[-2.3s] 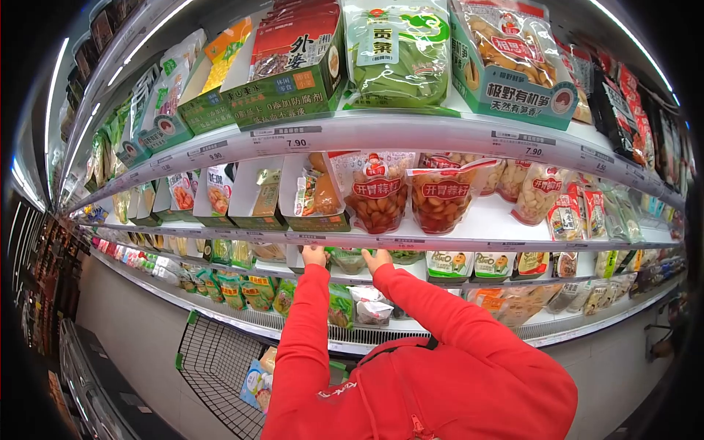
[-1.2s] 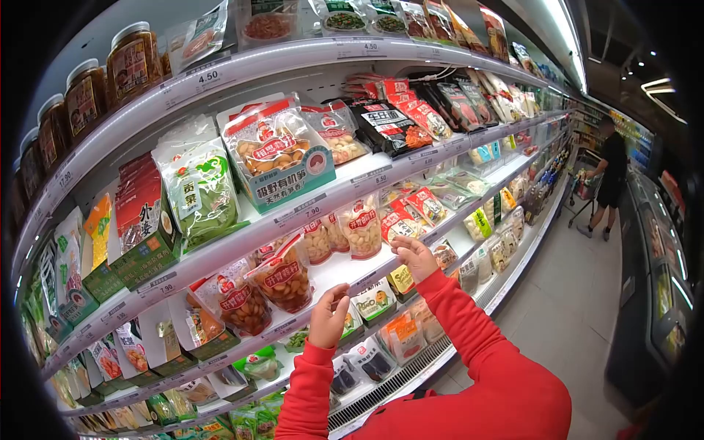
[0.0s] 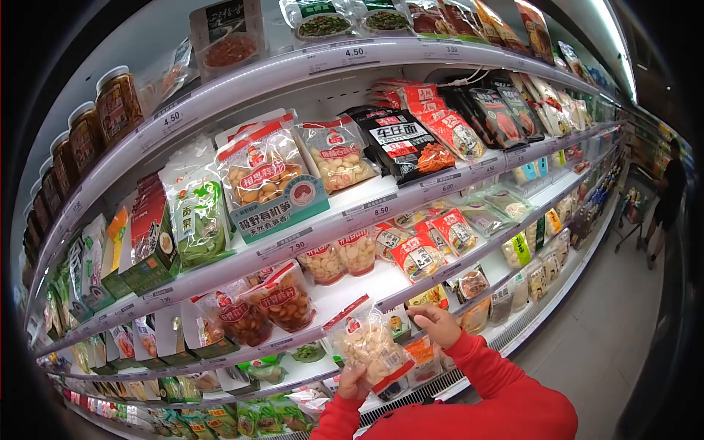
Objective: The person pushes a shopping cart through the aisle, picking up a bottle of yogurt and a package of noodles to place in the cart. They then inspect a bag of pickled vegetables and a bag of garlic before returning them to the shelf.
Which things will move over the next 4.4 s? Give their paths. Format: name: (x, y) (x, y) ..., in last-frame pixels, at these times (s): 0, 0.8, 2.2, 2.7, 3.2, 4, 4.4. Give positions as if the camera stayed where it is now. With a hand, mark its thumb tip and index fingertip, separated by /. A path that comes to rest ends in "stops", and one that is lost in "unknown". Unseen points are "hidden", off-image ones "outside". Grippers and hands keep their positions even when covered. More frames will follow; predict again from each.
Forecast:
clear bag of white garlic cloves with red label: (368, 346) (335, 374) (338, 385) (347, 384) (351, 387) stops
left hand: (366, 364)/(368, 341) (319, 376)/(356, 361) (319, 393)/(331, 385) (316, 385)/(330, 380) (324, 379)/(331, 373) stops
right hand: (415, 321)/(409, 308) (376, 398)/(363, 382) (370, 398)/(365, 391) (372, 397)/(366, 392) (378, 391)/(376, 393) (360, 361)/(351, 360) (363, 358)/(351, 357)

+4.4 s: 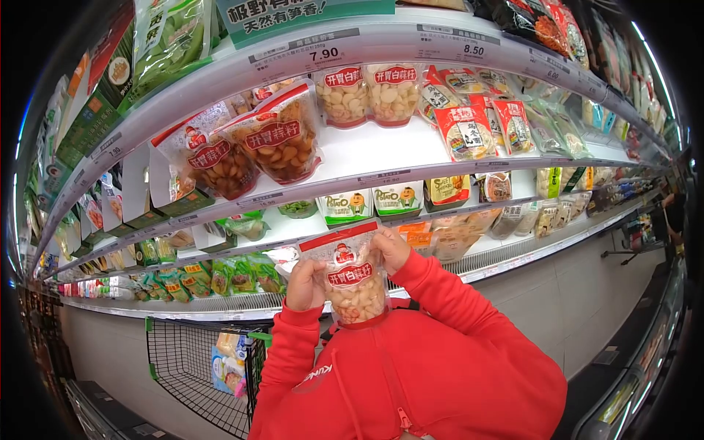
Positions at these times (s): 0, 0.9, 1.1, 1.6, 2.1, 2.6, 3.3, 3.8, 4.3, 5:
clear bag of white garlic cloves with red label: (350, 275) (347, 274) (344, 273) (345, 273) (336, 256) (324, 236) (378, 249) (404, 207) (377, 201) (379, 113)
left hand: (321, 261)/(327, 246) (320, 261)/(320, 257) (317, 262)/(318, 260) (318, 263)/(319, 256) (302, 250)/(306, 236) (349, 302)/(361, 246) (348, 276)/(376, 255) (397, 312)/(381, 225) (367, 261)/(364, 213) (387, 156)/(354, 118)
right hand: (369, 239)/(355, 234) (367, 243)/(358, 239) (365, 244)/(356, 241) (364, 247)/(352, 238) (366, 295)/(353, 259) (371, 299)/(370, 266) (405, 301)/(368, 266) (397, 291)/(415, 221) (412, 262)/(407, 216) (393, 152)/(401, 134)

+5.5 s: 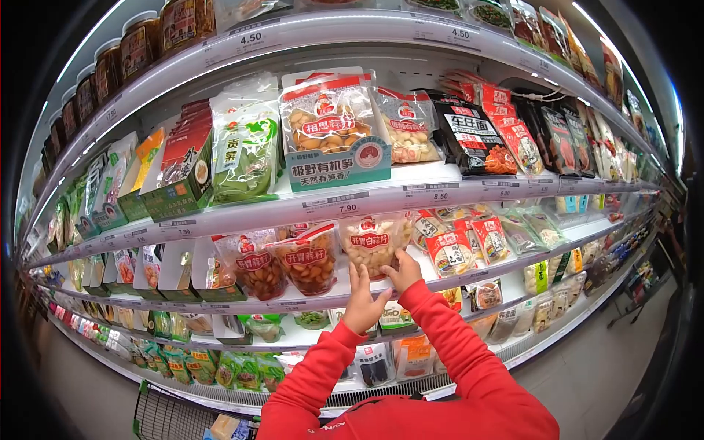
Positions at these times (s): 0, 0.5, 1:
clear bag of white garlic cloves with red label: (371, 241) (371, 241) (354, 251)
black wire shopping cart with green trim: (187, 420) (187, 420) (170, 439)
left hand: (388, 292)/(360, 264) (244, 395)/(245, 387) outside
right hand: (384, 267)/(394, 260) (385, 267)/(393, 251) (274, 424)/(269, 409)

